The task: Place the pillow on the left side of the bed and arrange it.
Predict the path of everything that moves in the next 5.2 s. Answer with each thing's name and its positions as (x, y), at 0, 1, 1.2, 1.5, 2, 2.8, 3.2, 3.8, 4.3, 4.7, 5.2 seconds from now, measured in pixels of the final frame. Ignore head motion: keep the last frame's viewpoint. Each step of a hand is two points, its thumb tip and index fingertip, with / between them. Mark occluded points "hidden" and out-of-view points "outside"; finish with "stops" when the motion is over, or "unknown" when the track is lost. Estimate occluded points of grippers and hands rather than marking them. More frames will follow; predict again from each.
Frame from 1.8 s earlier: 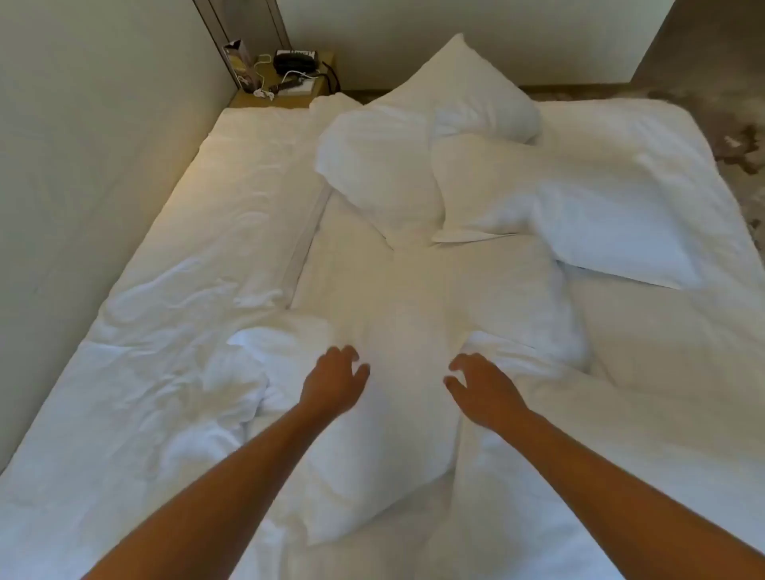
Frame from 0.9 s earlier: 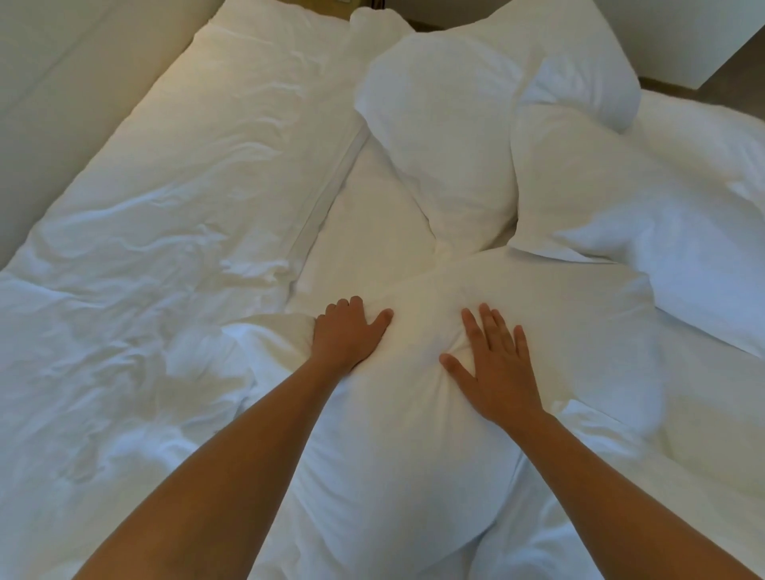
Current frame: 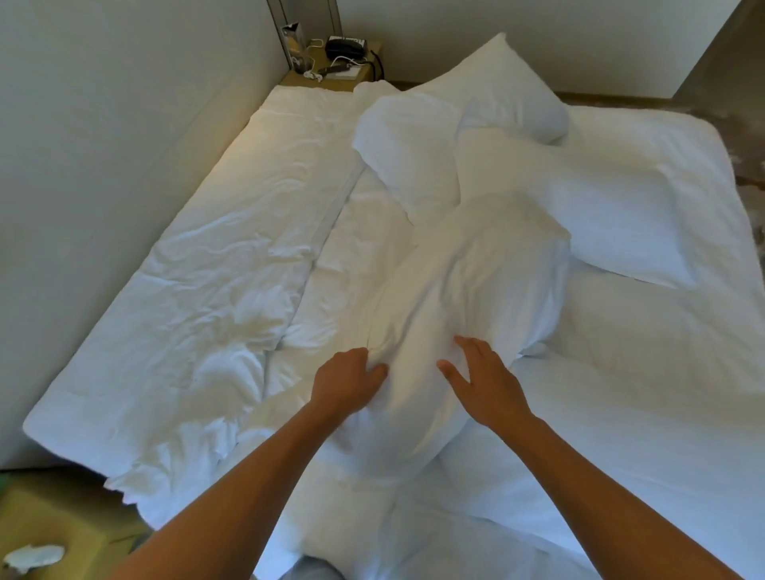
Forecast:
large white pillow: (436, 335) (324, 446) (235, 450) (145, 453) (192, 443) (198, 440) (237, 434) (244, 430) (237, 433) (198, 439) (75, 405)
left hand: (384, 364)/(365, 367) (266, 440)/(249, 451) (173, 402)/(147, 417) (95, 382)/(99, 386) (121, 402)/(131, 406) (112, 382)/(119, 387) (127, 387)/(137, 391) (142, 400)/(151, 405) (135, 411)/(151, 397) (72, 384)/(76, 406) outside
right hand: (441, 361)/(457, 335) (359, 359)/(366, 361) (292, 353)/(296, 369) (174, 394)/(176, 406) (264, 408)/(278, 387) (274, 373)/(290, 378) (318, 361)/(331, 378) (327, 363)/(340, 369) (323, 389)/(330, 386) (299, 359)/(296, 374) (161, 261)/(154, 272)

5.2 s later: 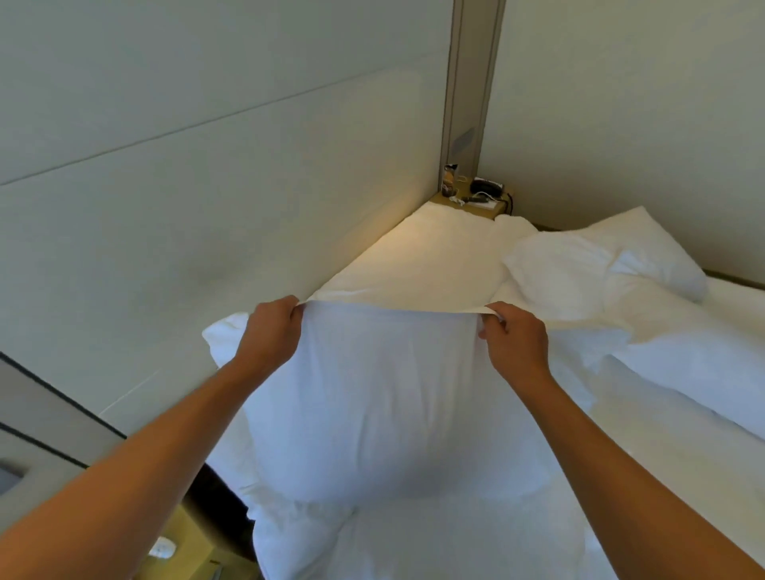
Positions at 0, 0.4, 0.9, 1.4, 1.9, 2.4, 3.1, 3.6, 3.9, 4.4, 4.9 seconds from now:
large white pillow: (400, 401) (317, 389) (303, 382) (308, 380) (324, 388) (316, 377) (254, 300) (263, 300) (271, 309) (262, 292) (253, 282)
left hand: (295, 304)/(290, 326) (242, 331)/(244, 343) (252, 356)/(254, 366) (253, 362)/(252, 374) (248, 373)/(245, 386) (243, 341)/(238, 355) (169, 267)/(171, 281) (200, 286)/(204, 298) (213, 282)/(214, 294) (205, 279)/(204, 288) (196, 260)/(200, 270)
right hand: (492, 315)/(477, 321) (399, 334)/(391, 345) (365, 362)/(368, 366) (368, 359)/(372, 364) (373, 378)/(374, 382) (381, 337)/(377, 343) (315, 224)/(315, 230) (321, 237)/(325, 241) (321, 229)/(321, 237) (308, 225)/(310, 228) (291, 213)/(294, 217)

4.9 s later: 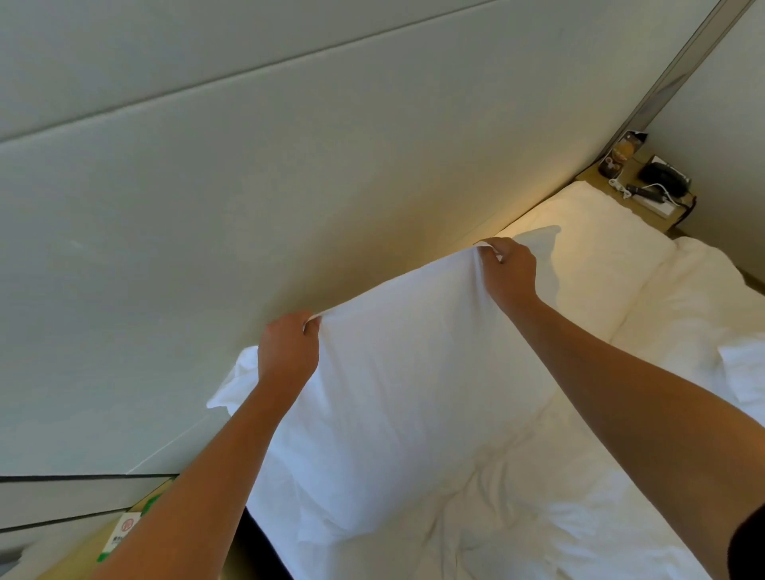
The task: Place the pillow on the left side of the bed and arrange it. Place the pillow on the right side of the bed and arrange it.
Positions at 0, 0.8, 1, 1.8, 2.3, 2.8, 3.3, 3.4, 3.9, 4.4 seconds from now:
large white pillow: (400, 377) (393, 343) (392, 344) stops
left hand: (311, 314)/(312, 327) (335, 390)/(321, 353) (333, 402)/(322, 367) outside unknown
right hand: (485, 247)/(481, 246) (395, 376)/(410, 344) (396, 395)/(407, 363) outside unknown

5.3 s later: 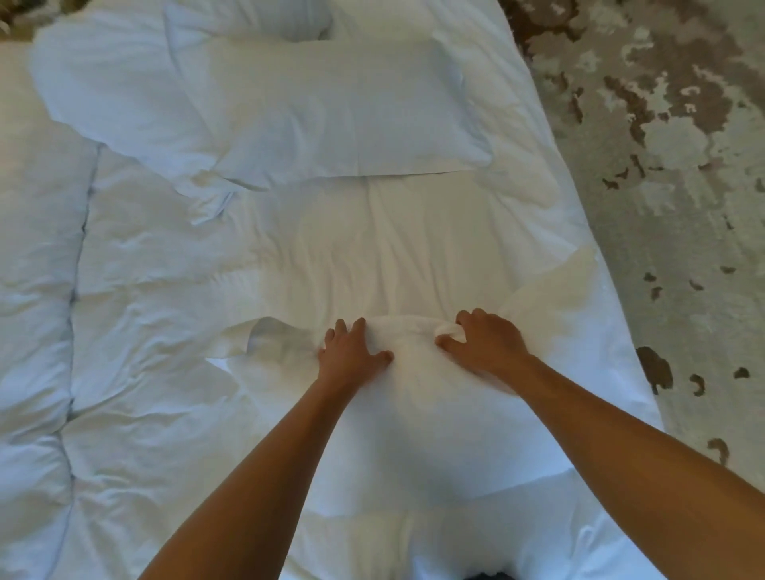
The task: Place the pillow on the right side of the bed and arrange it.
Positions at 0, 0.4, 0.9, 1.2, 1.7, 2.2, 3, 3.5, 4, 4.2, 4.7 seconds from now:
white pillow: (430, 401) (462, 474) (489, 547) (495, 542) outside outside outside outside outside outside outside
left hand: (391, 353)/(362, 325) (413, 504)/(375, 456) outside outside outside outside unknown
right hand: (436, 337)/(462, 325) (481, 480)/(498, 439) outside/(525, 538) (517, 558)/(513, 502) outside outside outside outside outside outside outside

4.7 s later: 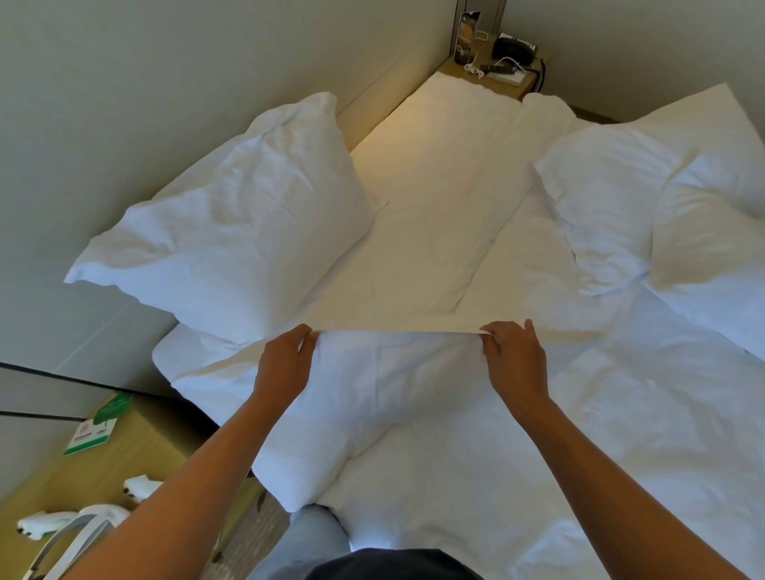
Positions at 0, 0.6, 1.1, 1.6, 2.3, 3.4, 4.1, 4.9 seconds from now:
white pillow: (400, 371) (394, 375) (387, 384) (336, 322) (338, 279) (287, 256) (275, 262) (280, 279)
left hand: (311, 331)/(312, 346) (302, 347)/(303, 354) (279, 356)/(284, 373) (216, 307)/(224, 330) (273, 308)/(282, 324) (255, 279)/(230, 262) (263, 332)/(255, 301) (329, 388)/(333, 382)
right hand: (492, 334)/(489, 334) (482, 332)/(483, 338) (475, 333)/(480, 344) (412, 208)/(419, 216) (404, 212)/(412, 218) (336, 270)/(348, 238) (293, 297)/(329, 271) (377, 447)/(392, 445)

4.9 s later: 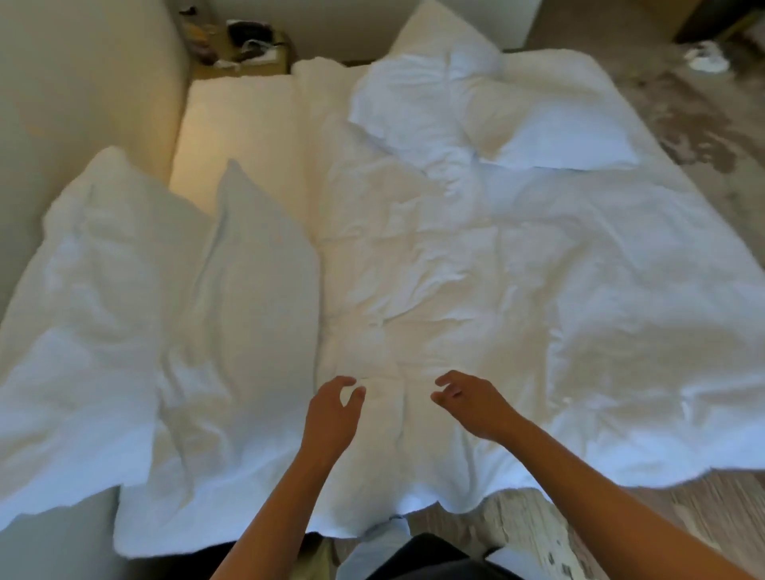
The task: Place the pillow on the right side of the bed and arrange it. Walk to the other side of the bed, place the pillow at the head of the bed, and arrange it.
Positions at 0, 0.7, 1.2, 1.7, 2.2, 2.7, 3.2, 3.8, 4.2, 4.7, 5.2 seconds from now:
left hand: (361, 389)/(357, 384) outside outside outside outside outside outside outside outside outside outside
right hand: (431, 396)/(436, 388) outside outside outside outside outside outside outside outside outside outside

